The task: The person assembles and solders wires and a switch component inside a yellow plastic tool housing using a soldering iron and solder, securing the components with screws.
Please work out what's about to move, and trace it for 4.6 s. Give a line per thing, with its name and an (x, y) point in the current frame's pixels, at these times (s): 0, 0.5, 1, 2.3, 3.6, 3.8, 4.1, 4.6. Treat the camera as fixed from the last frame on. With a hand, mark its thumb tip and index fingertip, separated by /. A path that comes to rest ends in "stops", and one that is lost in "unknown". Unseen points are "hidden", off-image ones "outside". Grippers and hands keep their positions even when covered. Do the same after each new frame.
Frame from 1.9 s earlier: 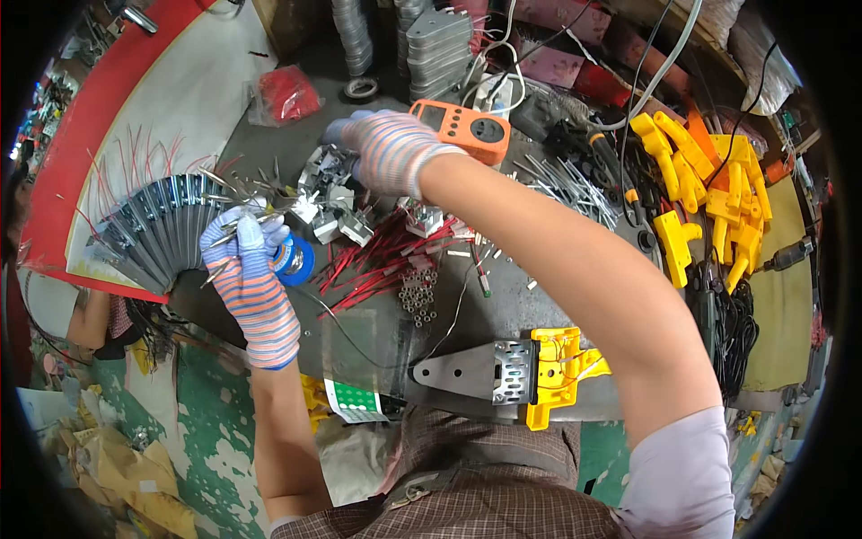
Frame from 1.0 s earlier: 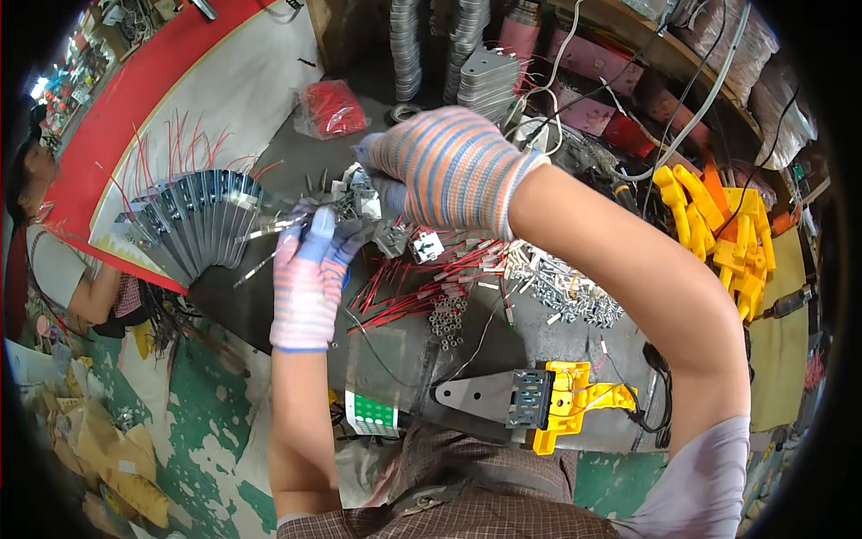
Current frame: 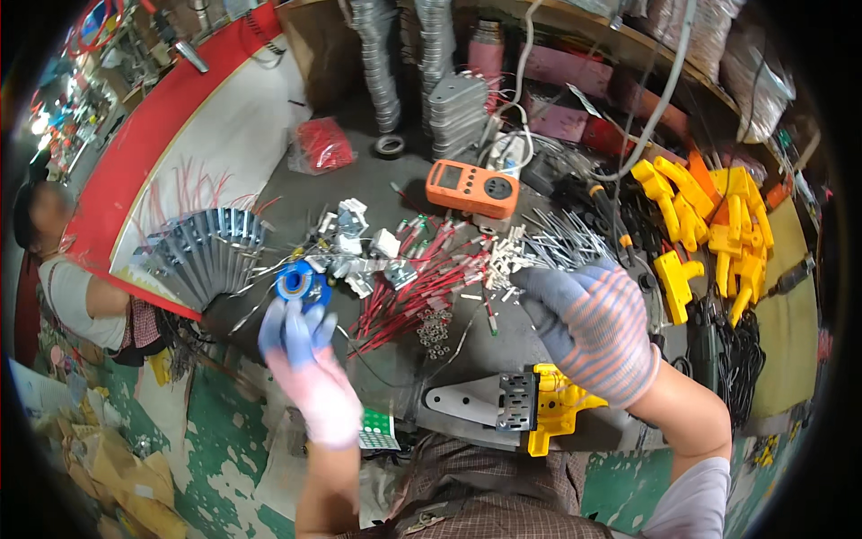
yellow tool housing with metal plate and wires: (552, 402) (552, 402) (552, 402) (551, 396) (565, 381) (568, 380) (561, 388) (554, 386)
white thermostat switch with probe: (519, 279) (585, 472) (629, 445) (585, 425) hidden hidden hidden hidden
left hand: (296, 318)/(289, 298) (480, 436)/(478, 428) (476, 435)/(468, 414) (491, 433)/(493, 368) (540, 417)/(553, 399) (541, 412)/(550, 393) (532, 418)/(541, 396) (514, 419)/(535, 400)
right hand: (539, 308)/(524, 284) (590, 482)/(582, 461) (628, 464)/(623, 449) (593, 437)/(584, 426) (569, 429)/(571, 409) (568, 430)/(569, 409) (566, 446)/(566, 424) (530, 456)/(536, 423)

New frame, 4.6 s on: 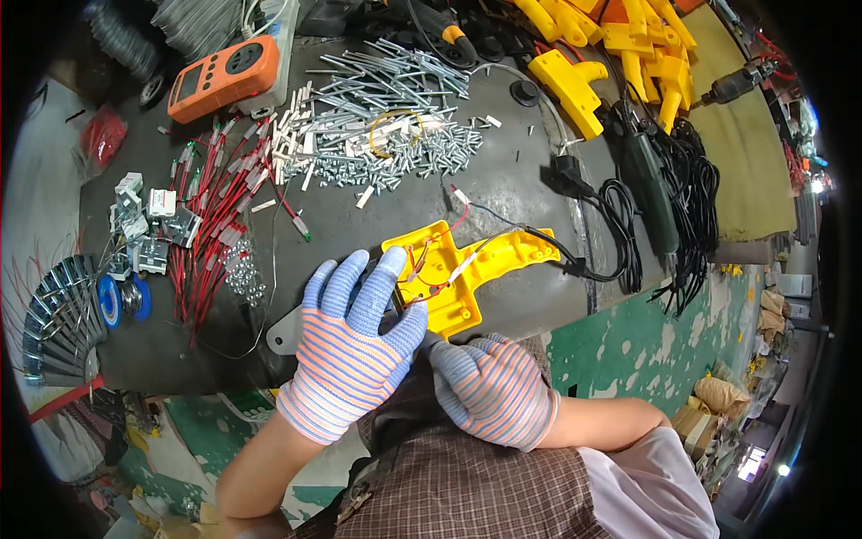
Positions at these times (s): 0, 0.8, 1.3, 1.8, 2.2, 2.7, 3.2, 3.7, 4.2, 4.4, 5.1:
white thermostat switch with probe: hidden (464, 340) (459, 323) (445, 337) (450, 326) (444, 324) (436, 335) (446, 315) (441, 318) (441, 327) (434, 328)
left hand: (399, 339)/(413, 307) (426, 352)/(405, 298) (430, 352)/(409, 295) (433, 351)/(409, 295) (431, 351)/(404, 295) (428, 352)/(408, 285) (429, 349)/(406, 285) (422, 344)/(401, 288) (425, 352)/(400, 289) (429, 349)/(404, 288) (438, 346)/(407, 312)
right hand: (442, 379)/(429, 336) (482, 376)/(469, 342) (460, 351)/(477, 301) (457, 354)/(449, 291) (455, 357)/(463, 309) (441, 357)/(456, 294) (442, 353)/(431, 324) (459, 329)/(463, 296) (451, 332)/(454, 300) (453, 340)/(448, 310) (453, 340)/(450, 309)

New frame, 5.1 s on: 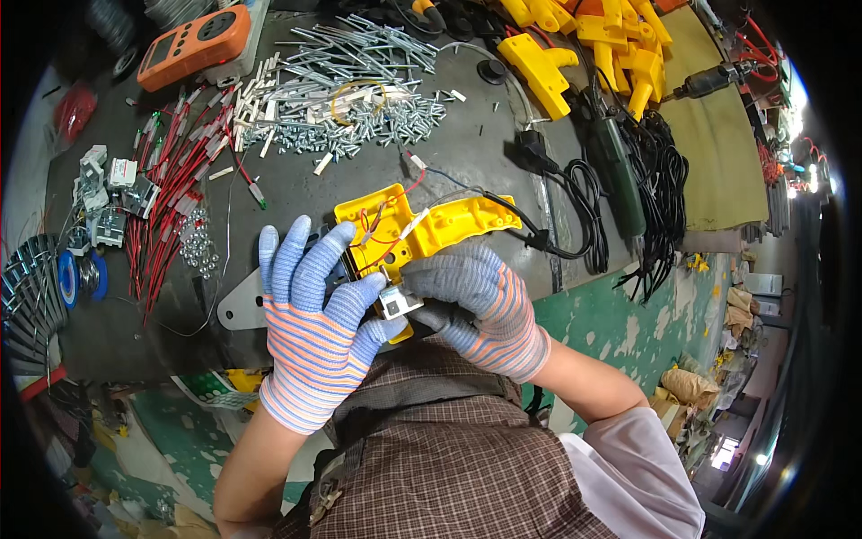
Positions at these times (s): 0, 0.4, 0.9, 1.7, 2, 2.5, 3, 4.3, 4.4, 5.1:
white thermostat switch with probe: (396, 300) (396, 292) (407, 300) (409, 289) (404, 302) (404, 291) stops
black and orange soldering iron: (422, 9) (422, 9) (422, 9) (422, 9) (422, 9) (422, 9) (422, 9) (422, 9) (422, 9) outside
strand of solder wire: (210, 317) (210, 317) (210, 317) (210, 317) (210, 317) (210, 317) (210, 317) (210, 317) (210, 317) (295, 321)
left hand: (401, 321)/(369, 284) (395, 318)/(368, 274) (389, 321)/(360, 283) (391, 320)/(367, 269) (384, 330)/(369, 276) (385, 325)/(377, 264) (405, 314)/(374, 277) (367, 230)/(356, 214) (368, 232)/(358, 213) (228, 150)/(232, 145)
right hand: (416, 314)/(413, 279) (418, 315)/(416, 273) (424, 315)/(392, 276) (390, 325)/(406, 260) (417, 326)/(416, 280) (412, 314)/(416, 266) (413, 309)/(418, 265) (399, 215)/(396, 187) (397, 214)/(395, 187) outside

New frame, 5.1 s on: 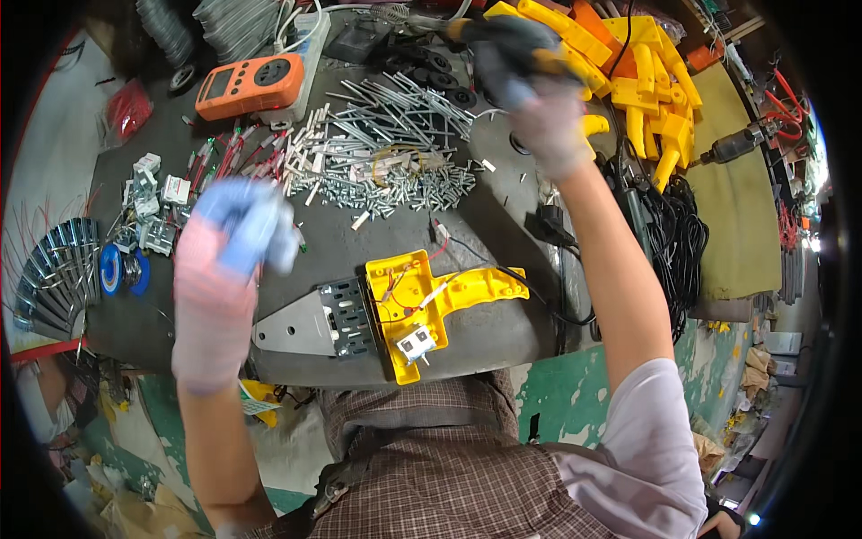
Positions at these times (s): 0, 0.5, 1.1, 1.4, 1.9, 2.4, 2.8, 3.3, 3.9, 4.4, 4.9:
white thermostat switch with probe: (416, 344) (416, 344) (416, 344) (416, 344) (416, 344) (416, 344) (416, 344) (416, 344) (416, 344) (413, 332) (405, 361)
black and orange soldering iron: (509, 43) (527, 245) (513, 243) (510, 243) (511, 243) (511, 242) (511, 242) (511, 244) (514, 247) (540, 242) (556, 262)
strand of solder wire: (316, 355) (364, 362) (368, 354) (371, 354) (378, 352) (382, 351) (376, 346) hidden hidden hidden hidden
left hand: (272, 211)/(275, 203) (334, 378)/(337, 367) (345, 362)/(346, 353) (352, 363)/(351, 354) (360, 363)/(359, 350) (365, 362)/(365, 348) (365, 361)/(365, 348) (373, 318)/(347, 293) (373, 328)/(381, 318) (413, 363)/(395, 347) (395, 373)/(386, 352)
right hand: (487, 60)/(489, 36) (564, 207)/(535, 209) (546, 204)/(519, 212) (544, 203)/(517, 208) (543, 204)/(518, 207) (546, 203)/(518, 205) (545, 205)/(518, 206) (546, 205)/(519, 213) (551, 205)/(525, 209) (576, 204)/(551, 205) (595, 222)/(568, 220)

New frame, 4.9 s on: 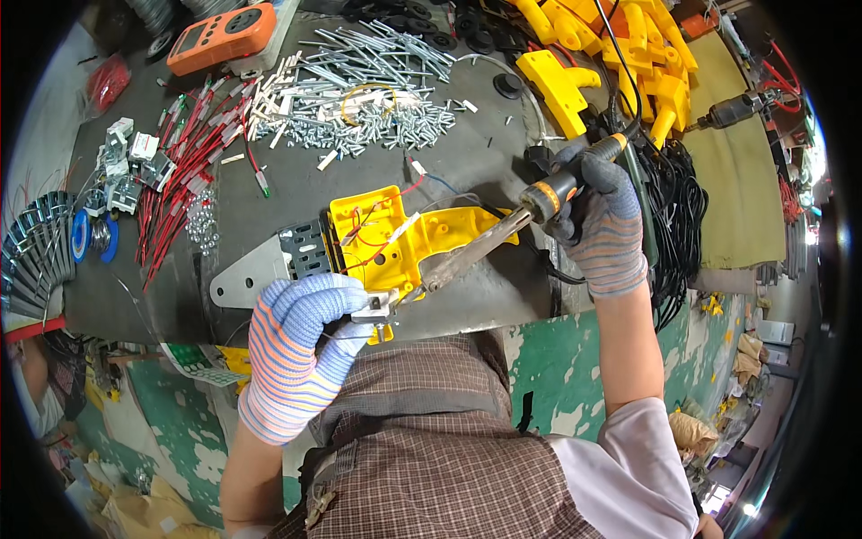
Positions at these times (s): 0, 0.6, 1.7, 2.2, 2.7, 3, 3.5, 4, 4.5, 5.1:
black and orange soldering iron: (548, 197) (554, 210) (547, 227) (549, 237) (541, 240) (536, 229) (536, 228) (531, 219) stops
left hand: (366, 327)/(354, 298) (347, 329)/(355, 317) (225, 234)/(215, 190) (349, 246)/(338, 223) (333, 284)/(330, 271) (330, 276)/(328, 265) (340, 284)/(344, 270) (338, 287)/(341, 277) (330, 285)/(338, 278) (334, 291)/(342, 280)
right hand: (590, 157)/(560, 157) (605, 174)/(569, 172) (601, 199)/(569, 190) (602, 210)/(574, 201) (605, 210)/(576, 195) (595, 196)/(564, 189) (588, 196)/(559, 189) (576, 188)/(551, 183) stops

